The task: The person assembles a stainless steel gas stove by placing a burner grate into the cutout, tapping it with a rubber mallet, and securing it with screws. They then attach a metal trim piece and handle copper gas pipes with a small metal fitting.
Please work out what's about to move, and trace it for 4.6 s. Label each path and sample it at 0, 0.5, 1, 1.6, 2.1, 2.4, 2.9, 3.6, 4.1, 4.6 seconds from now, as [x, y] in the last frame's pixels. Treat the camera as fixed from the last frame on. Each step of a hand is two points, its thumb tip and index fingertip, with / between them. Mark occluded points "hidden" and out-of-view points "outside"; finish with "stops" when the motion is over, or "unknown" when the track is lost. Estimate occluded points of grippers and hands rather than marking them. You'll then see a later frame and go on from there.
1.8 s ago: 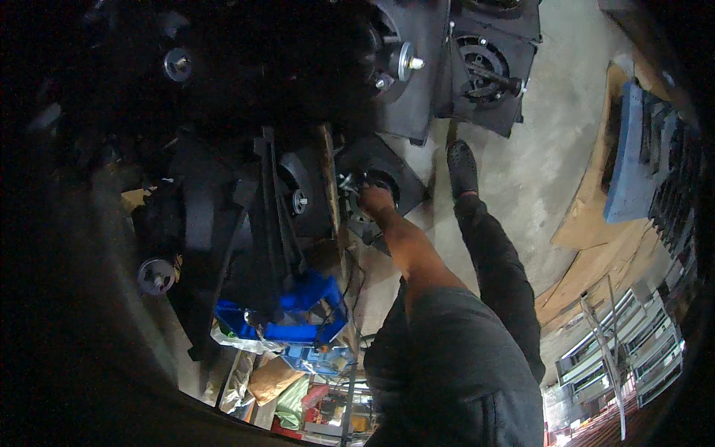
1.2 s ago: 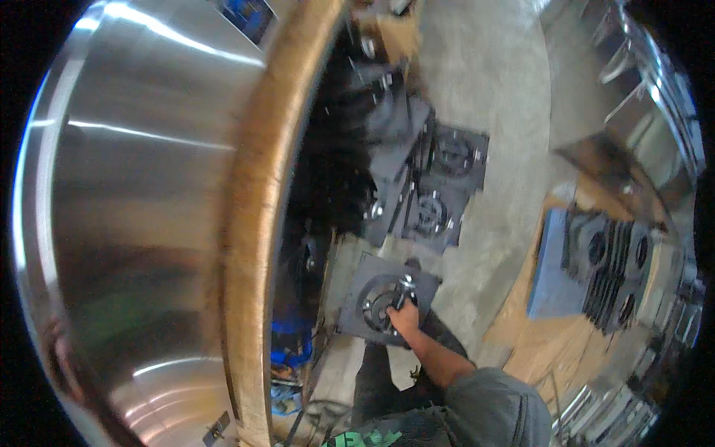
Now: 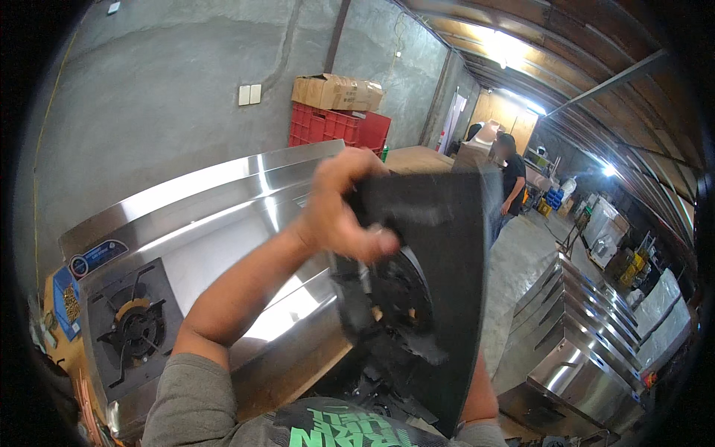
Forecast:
square black burner grate: [411, 291] [390, 180] [365, 188] [363, 199] [354, 204] [350, 200] [357, 207] [353, 203] stops
left hand: [393, 249]/[381, 180] [362, 134]/[341, 133] [345, 158]/[322, 161] [345, 162]/[337, 152] [323, 210]/[321, 201] [323, 206]/[320, 199] [319, 206]/[317, 201] stops
right hand: [445, 291]/[414, 286] [391, 256]/[395, 244] [394, 206]/[405, 200] [376, 217]/[383, 213] [376, 217]/[380, 214] [380, 215]/[383, 213] [376, 210]/[377, 211] [371, 212]/[371, 210] stops

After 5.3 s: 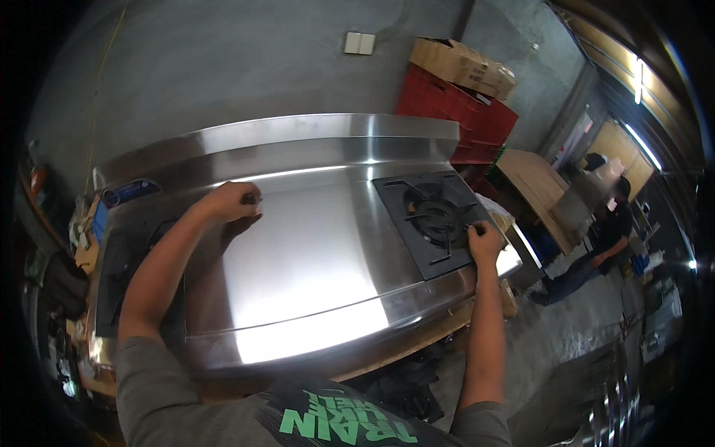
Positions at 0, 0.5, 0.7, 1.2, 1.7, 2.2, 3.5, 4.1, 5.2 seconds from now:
rubber mallet with orange handle: hidden hidden [126, 377] [129, 360] [40, 303] [132, 287] [520, 160] [598, 111] [461, 192]
left hand: [258, 212]/[256, 196] [71, 341]/[67, 339] [118, 382]/[110, 380] [134, 378]/[128, 378] [64, 352]/[72, 347] [134, 346]/[167, 357] [183, 328]/[172, 312] [175, 322]/[166, 308] [173, 327]/[166, 310]
right hand: [472, 228]/[476, 225] [502, 212]/[506, 210] [511, 215]/[514, 213] [443, 216]/[444, 206] [187, 310]/[187, 291] [131, 357]/[135, 337] [507, 176]/[528, 169] [585, 132]/[579, 142] [471, 214]/[472, 215]

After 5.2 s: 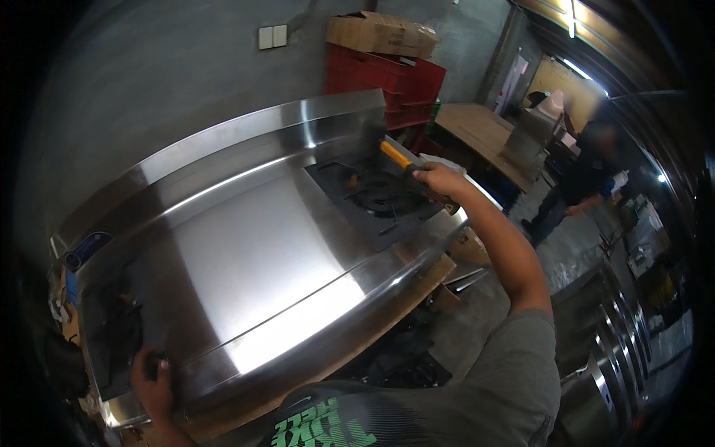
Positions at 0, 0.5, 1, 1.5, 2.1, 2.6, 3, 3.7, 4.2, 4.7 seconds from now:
rubber mallet with orange handle: [397, 155] [485, 169] [407, 203] [154, 295] hidden [114, 393] [106, 392] stops
small silver wrench: [108, 417] [108, 417] [108, 417] [108, 417] [108, 417] [108, 417] [108, 417] [111, 407] [103, 422] [143, 441]
left hand: [162, 365]/[151, 351] [149, 364]/[142, 352] [172, 366]/[156, 355] [171, 390]/[161, 374] unknown
right hand: [411, 175]/[414, 174] [480, 211]/[484, 206] [403, 263]/[411, 242] [218, 366]/[212, 320] [132, 402]/[122, 382] [132, 397]/[122, 383] [126, 391]/[116, 384] [123, 386]/[118, 389] [118, 384]/[113, 386] [112, 374]/[109, 378]

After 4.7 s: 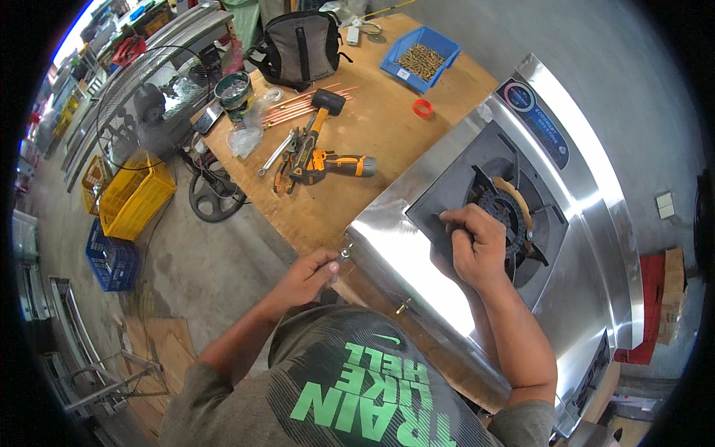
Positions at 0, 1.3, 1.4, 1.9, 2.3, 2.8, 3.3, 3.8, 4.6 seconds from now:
small silver wrench: [338, 258] [358, 265] [363, 271] [372, 278] [347, 294] [350, 290] [332, 251] [341, 296] [258, 174]
left hand: [333, 263]/[338, 267] [360, 253]/[341, 223] [359, 245]/[340, 220] [351, 231]/[353, 219] [342, 227]/[341, 228] [328, 219]/[336, 229] [332, 229]/[330, 230] [339, 237]/[347, 244] [267, 172]/[260, 174]
right hand: [462, 231]/[445, 218] [436, 211]/[426, 198] [436, 208]/[426, 195] [436, 208]/[423, 195] [433, 207]/[421, 191] [428, 210]/[417, 197] [428, 215]/[416, 201] [437, 225]/[425, 209] [453, 229]/[436, 212]

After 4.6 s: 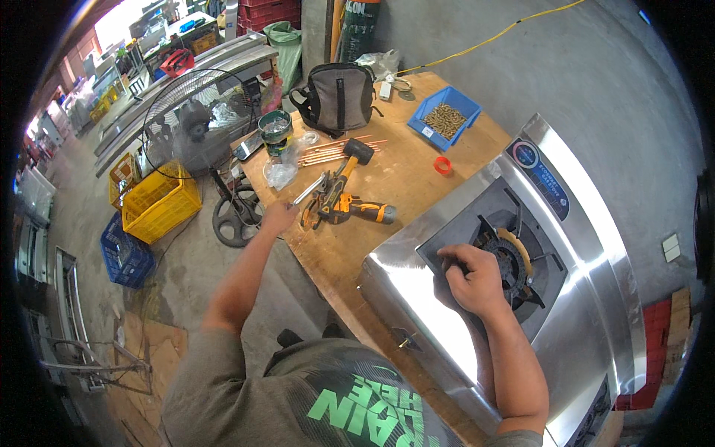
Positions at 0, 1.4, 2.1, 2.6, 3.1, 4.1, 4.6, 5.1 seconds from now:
small silver wrench: [289, 206] [338, 264] [344, 273] [345, 286] [325, 265] [348, 315] [351, 312] [343, 314]
left hand: [296, 207]/[289, 208] [338, 258]/[351, 264] [345, 267]/[352, 266] [352, 286]/[354, 283] [325, 254]/[330, 255] [347, 283]/[355, 287] [350, 279]/[358, 285] [348, 283]/[353, 288]

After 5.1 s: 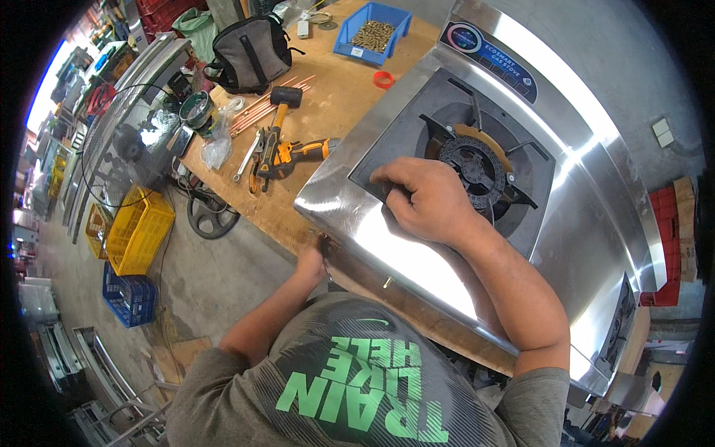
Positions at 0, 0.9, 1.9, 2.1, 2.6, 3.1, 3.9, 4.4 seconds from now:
small silver wrench: [326, 266] [326, 265] [324, 266] [320, 264] [228, 153] [270, 175] [557, 400] [575, 373]
left hand: [320, 233]/[327, 237] [321, 235]/[330, 240] [317, 232]/[328, 237] [312, 232]/[323, 240] [235, 149]/[233, 154] [298, 177]/[328, 141] [583, 386]/[599, 375] [578, 381]/[589, 374]
right hand: [394, 194]/[379, 180] [397, 192]/[380, 178] [401, 192]/[383, 178] [403, 192]/[383, 177] [399, 196]/[382, 181] [374, 211]/[366, 177] [557, 399]/[560, 397] [575, 377]/[578, 378]

